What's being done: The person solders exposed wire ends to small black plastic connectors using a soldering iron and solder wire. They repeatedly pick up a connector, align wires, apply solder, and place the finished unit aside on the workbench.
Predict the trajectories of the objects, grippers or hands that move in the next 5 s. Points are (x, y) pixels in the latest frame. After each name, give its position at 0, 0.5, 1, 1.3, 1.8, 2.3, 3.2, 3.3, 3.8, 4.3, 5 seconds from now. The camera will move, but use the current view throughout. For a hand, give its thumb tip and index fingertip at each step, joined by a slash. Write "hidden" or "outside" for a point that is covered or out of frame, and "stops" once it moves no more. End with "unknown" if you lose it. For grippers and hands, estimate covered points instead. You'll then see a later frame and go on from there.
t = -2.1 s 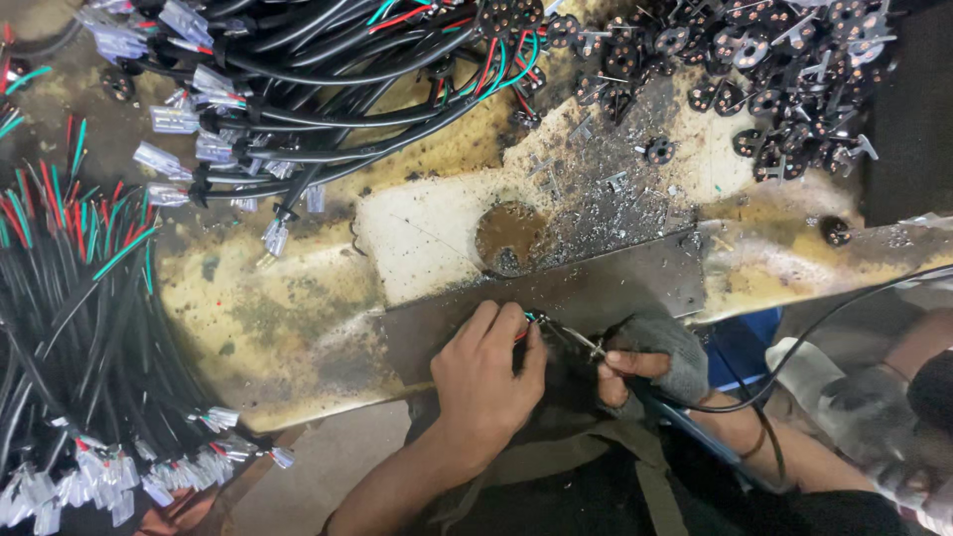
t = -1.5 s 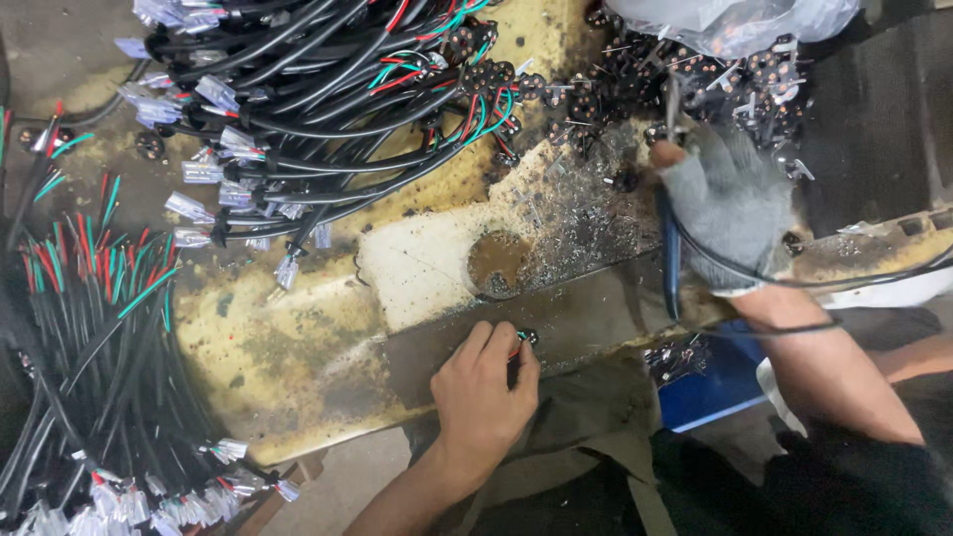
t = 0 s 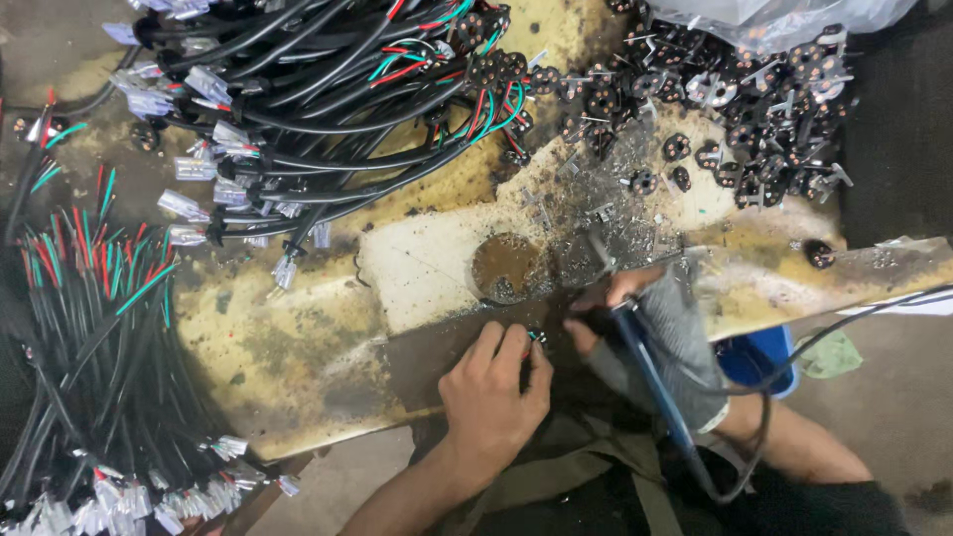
blue-handled soldering iron: (640, 350) (615, 359) (615, 351) (608, 354) (607, 354) (643, 349) (628, 359) (627, 357) (618, 365) (600, 383) (656, 408)
black cable with red and green wires: (529, 350) (525, 354) (396, 207) (394, 176) stops
black cable with red and green wires: hidden hidden hidden hidden (18, 355) (539, 364) (508, 377) (510, 374) (490, 364) (479, 337) (508, 368)
small round black connector: (581, 316) (558, 331) (544, 318) (542, 316) (538, 318) (538, 320) (538, 320) (538, 320) (538, 320) (532, 346) (541, 340)
left hand: (536, 348)/(523, 347) (540, 350)/(525, 351) (454, 297)/(445, 233) (218, 331)/(157, 338) outside/(5, 371) (550, 366)/(541, 370) (528, 353)/(522, 345) (529, 358)/(525, 349) (512, 326)/(503, 321) (504, 321)/(491, 324) (533, 350)/(522, 351)
right hand: (575, 333)/(607, 290) (566, 344)/(585, 320) (564, 332)/(590, 307) (557, 333)/(586, 314) (555, 330)/(588, 308) (570, 334)/(614, 303) (559, 336)/(599, 311) (554, 340)/(595, 311) (554, 347)/(594, 323) (548, 373)/(571, 345) (591, 379)/(594, 366)

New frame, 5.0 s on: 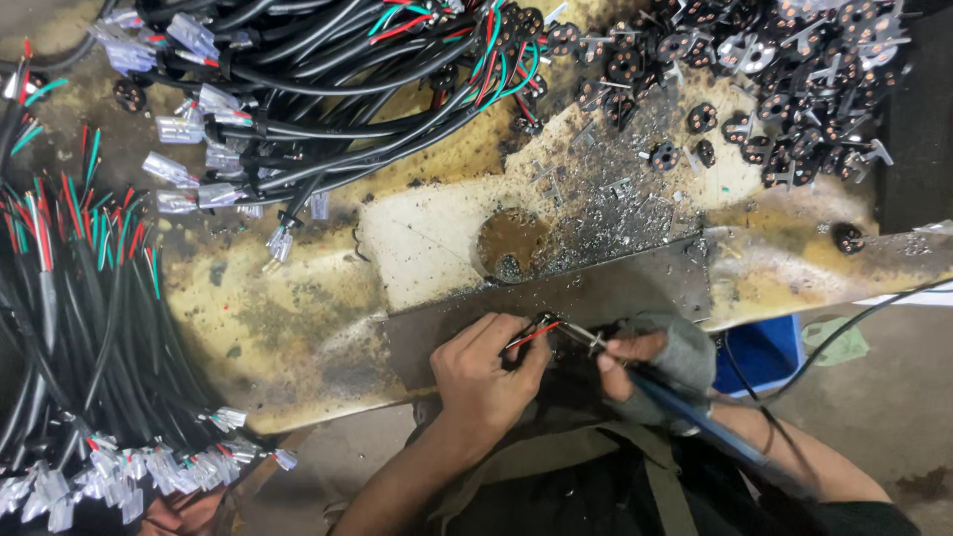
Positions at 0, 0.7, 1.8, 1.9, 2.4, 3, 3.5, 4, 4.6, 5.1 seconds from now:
blue-handled soldering iron: (663, 393) (675, 399) (633, 371) (619, 378) (654, 374) (633, 371) (634, 349) (636, 353) (603, 378) (612, 375)
black cable with red and green wires: (512, 348) (514, 346) (518, 345) (518, 346) (525, 345) (527, 343) (497, 354) (486, 322) (492, 369) (502, 359)
left hand: (539, 331)/(528, 331) (543, 330)/(527, 335) (545, 329)/(529, 333) (545, 328)/(529, 334) (550, 338)/(532, 331) (543, 341)/(537, 323) (524, 328)/(522, 323) (515, 302)/(497, 316) (537, 357)/(539, 354) (523, 334)/(509, 340)
right hand: (596, 361)/(600, 349) (618, 338)/(616, 359) (612, 347)/(608, 351) (597, 379)/(580, 360) (598, 339)/(608, 325) (591, 315)/(584, 338) (554, 329)/(589, 306) (553, 331)/(595, 304) (561, 360)/(566, 329) (577, 318)/(574, 349)

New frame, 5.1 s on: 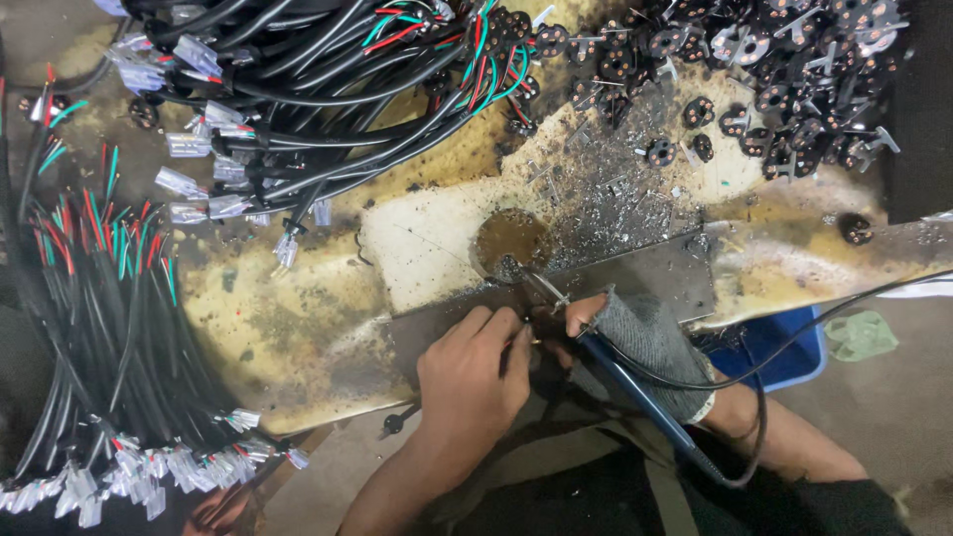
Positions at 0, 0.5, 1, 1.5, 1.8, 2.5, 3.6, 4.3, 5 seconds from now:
blue-handled soldering iron: (618, 372) (634, 415) (659, 414) (673, 405) (661, 409) (649, 405) (692, 316) (623, 352) (636, 348)
black cable with red and green wires: (506, 357) (512, 355) (516, 352) (517, 352) (517, 353) (516, 349) (516, 335) (517, 342) (517, 332)
small round black connector: hidden hidden hidden hidden hidden hidden (624, 268) (614, 271) (584, 308)
left hand: (527, 333)/(512, 339) (536, 336)/(518, 342) (540, 334)/(522, 340) (540, 331)/(521, 337) (537, 333)/(519, 338) (534, 331)/(518, 335) (535, 316)/(517, 324) (536, 321)/(518, 326) (537, 314)/(519, 319)
right hand: (581, 315)/(580, 346) (590, 379)/(596, 364) (600, 368)/(608, 368) (613, 359)/(618, 377) (599, 369)/(613, 364) (589, 368)/(593, 389) (652, 247)/(649, 287) (624, 315)/(594, 269) (574, 317)/(591, 288)

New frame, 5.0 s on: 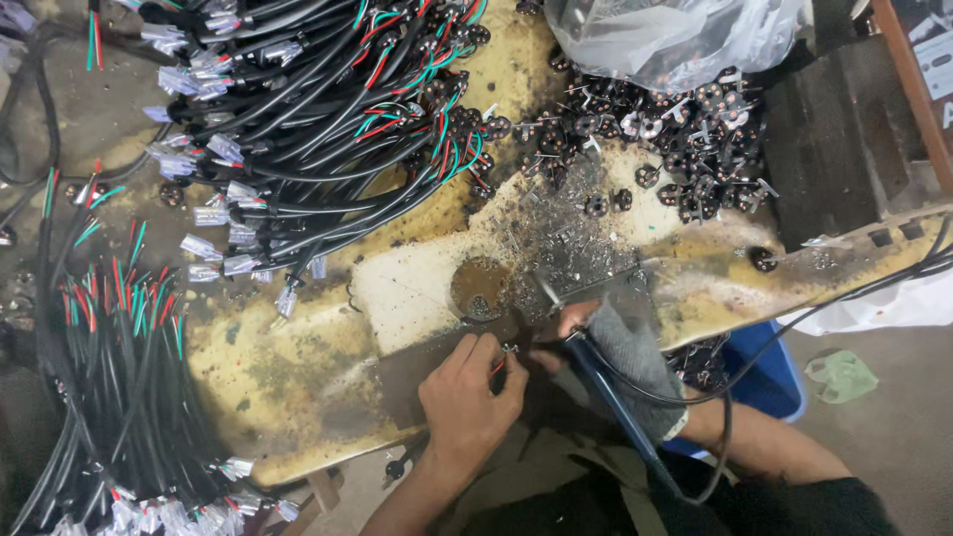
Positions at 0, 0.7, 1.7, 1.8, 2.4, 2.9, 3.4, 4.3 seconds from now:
blue-handled soldering iron: (599, 378) (585, 363) (586, 361) (591, 361) (609, 356) (614, 357) (610, 357) (602, 369)
black cable with red and green wires: (496, 375) (408, 398) (338, 188) stops
black cable with red and green wires: hidden hidden outside (61, 400) (496, 388) (498, 383) (508, 369) (488, 394)
small round black connector: (509, 350) (485, 343) hidden hidden hidden hidden hidden hidden
small round black connector: (545, 339) (526, 335) (515, 337) stops
left hand: (512, 356)/(496, 361) (441, 369)/(427, 352) outside (71, 395)/(74, 383) (514, 375)/(508, 374) (519, 359)/(510, 358) (508, 368)/(500, 360) (519, 371)/(518, 362)
right hand: (542, 354)/(555, 327) (523, 347)/(547, 318) (537, 339)/(562, 327) (544, 340)/(564, 325) (542, 351)/(572, 317) (542, 351)/(569, 317) (542, 365)/(562, 321) (539, 356)/(567, 325)

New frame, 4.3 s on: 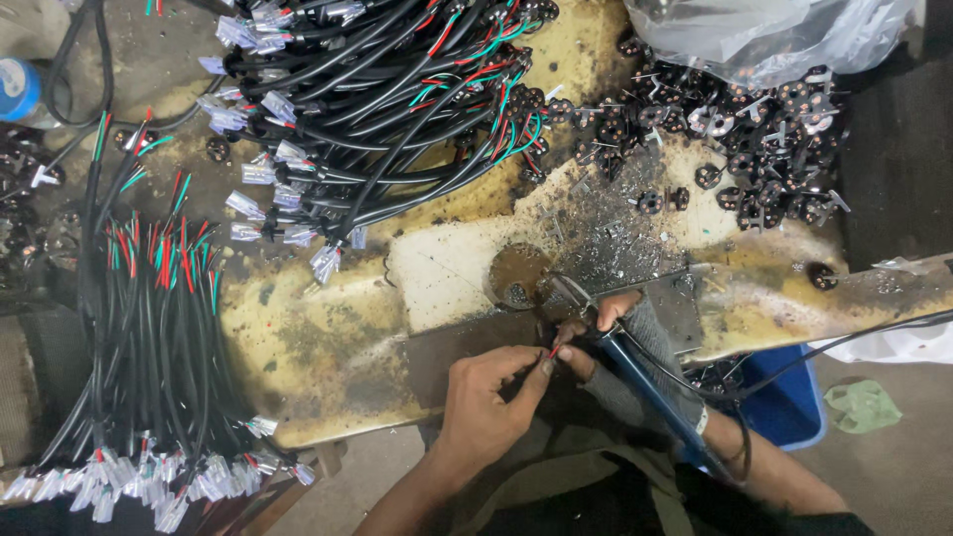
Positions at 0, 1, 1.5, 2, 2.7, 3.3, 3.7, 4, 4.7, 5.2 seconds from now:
blue-handled soldering iron: (633, 372) (625, 387) (638, 400) (667, 430) (666, 440) (681, 434) (666, 443) (669, 430) (603, 388) (643, 391)
black cable with red and green wires: (514, 384) (496, 326) (514, 376) (527, 370) (534, 366) (537, 365) (538, 364) (537, 363) (533, 370) (514, 379)
small round black connector: (548, 332) (550, 337) (551, 355) (554, 348) stops
left hand: (547, 365)/(547, 355) (511, 302)/(502, 304) (543, 360)/(533, 354) (549, 354)/(541, 348) (558, 355)/(548, 344) (557, 353)/(549, 342) (558, 352)/(548, 344) (558, 352)/(548, 341) (549, 352)/(539, 329) (548, 355)/(542, 342)
right hand: (568, 352)/(601, 323) (608, 334)/(600, 345) (587, 376)/(614, 340) (613, 377)/(626, 375) (609, 397)/(614, 421) (637, 373)/(652, 370) (624, 401)/(628, 420) (626, 380)/(633, 373) (567, 372)/(574, 355) (586, 369)/(611, 339)

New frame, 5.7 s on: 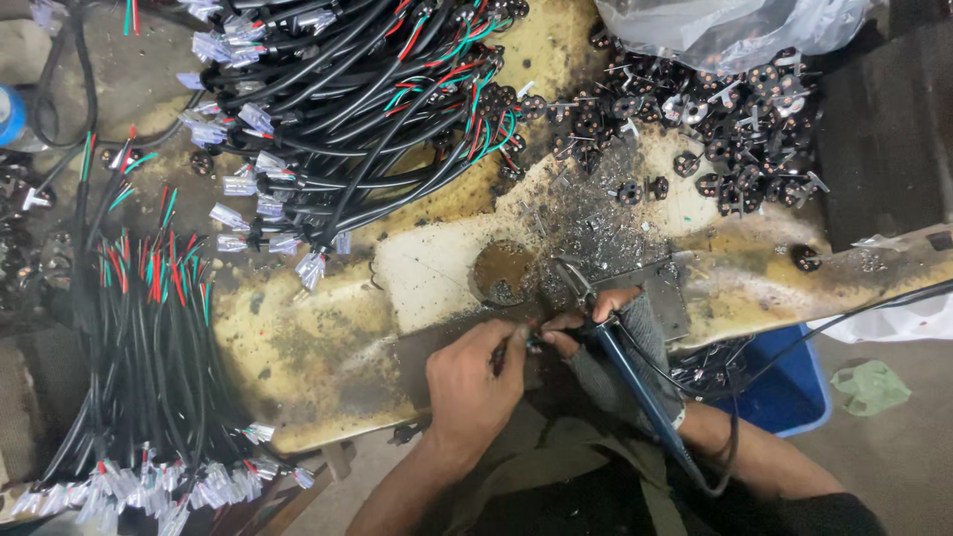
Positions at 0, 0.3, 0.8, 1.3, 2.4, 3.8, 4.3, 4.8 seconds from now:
blue-handled soldering iron: (625, 365) (621, 370) (596, 397) (603, 390) (648, 433) (688, 417) (678, 429) (701, 232)
black cable with red and green wires: (497, 359) (487, 315) (508, 388) (499, 381) (520, 373) stops
small round black connector: (533, 341) (511, 308) (534, 351) (533, 356) (540, 349) stops
left hand: (519, 326)/(515, 324) (500, 290)/(486, 300) (531, 357)/(526, 355) (524, 364)/(517, 363) (538, 359)/(526, 360) stops
right hand: (554, 336)/(595, 311) (554, 340)/(593, 318) (558, 378)/(558, 351) (579, 328)/(563, 347) (590, 407)/(601, 386) (620, 376)/(626, 379) (603, 384)/(607, 381) (666, 197)/(696, 182)

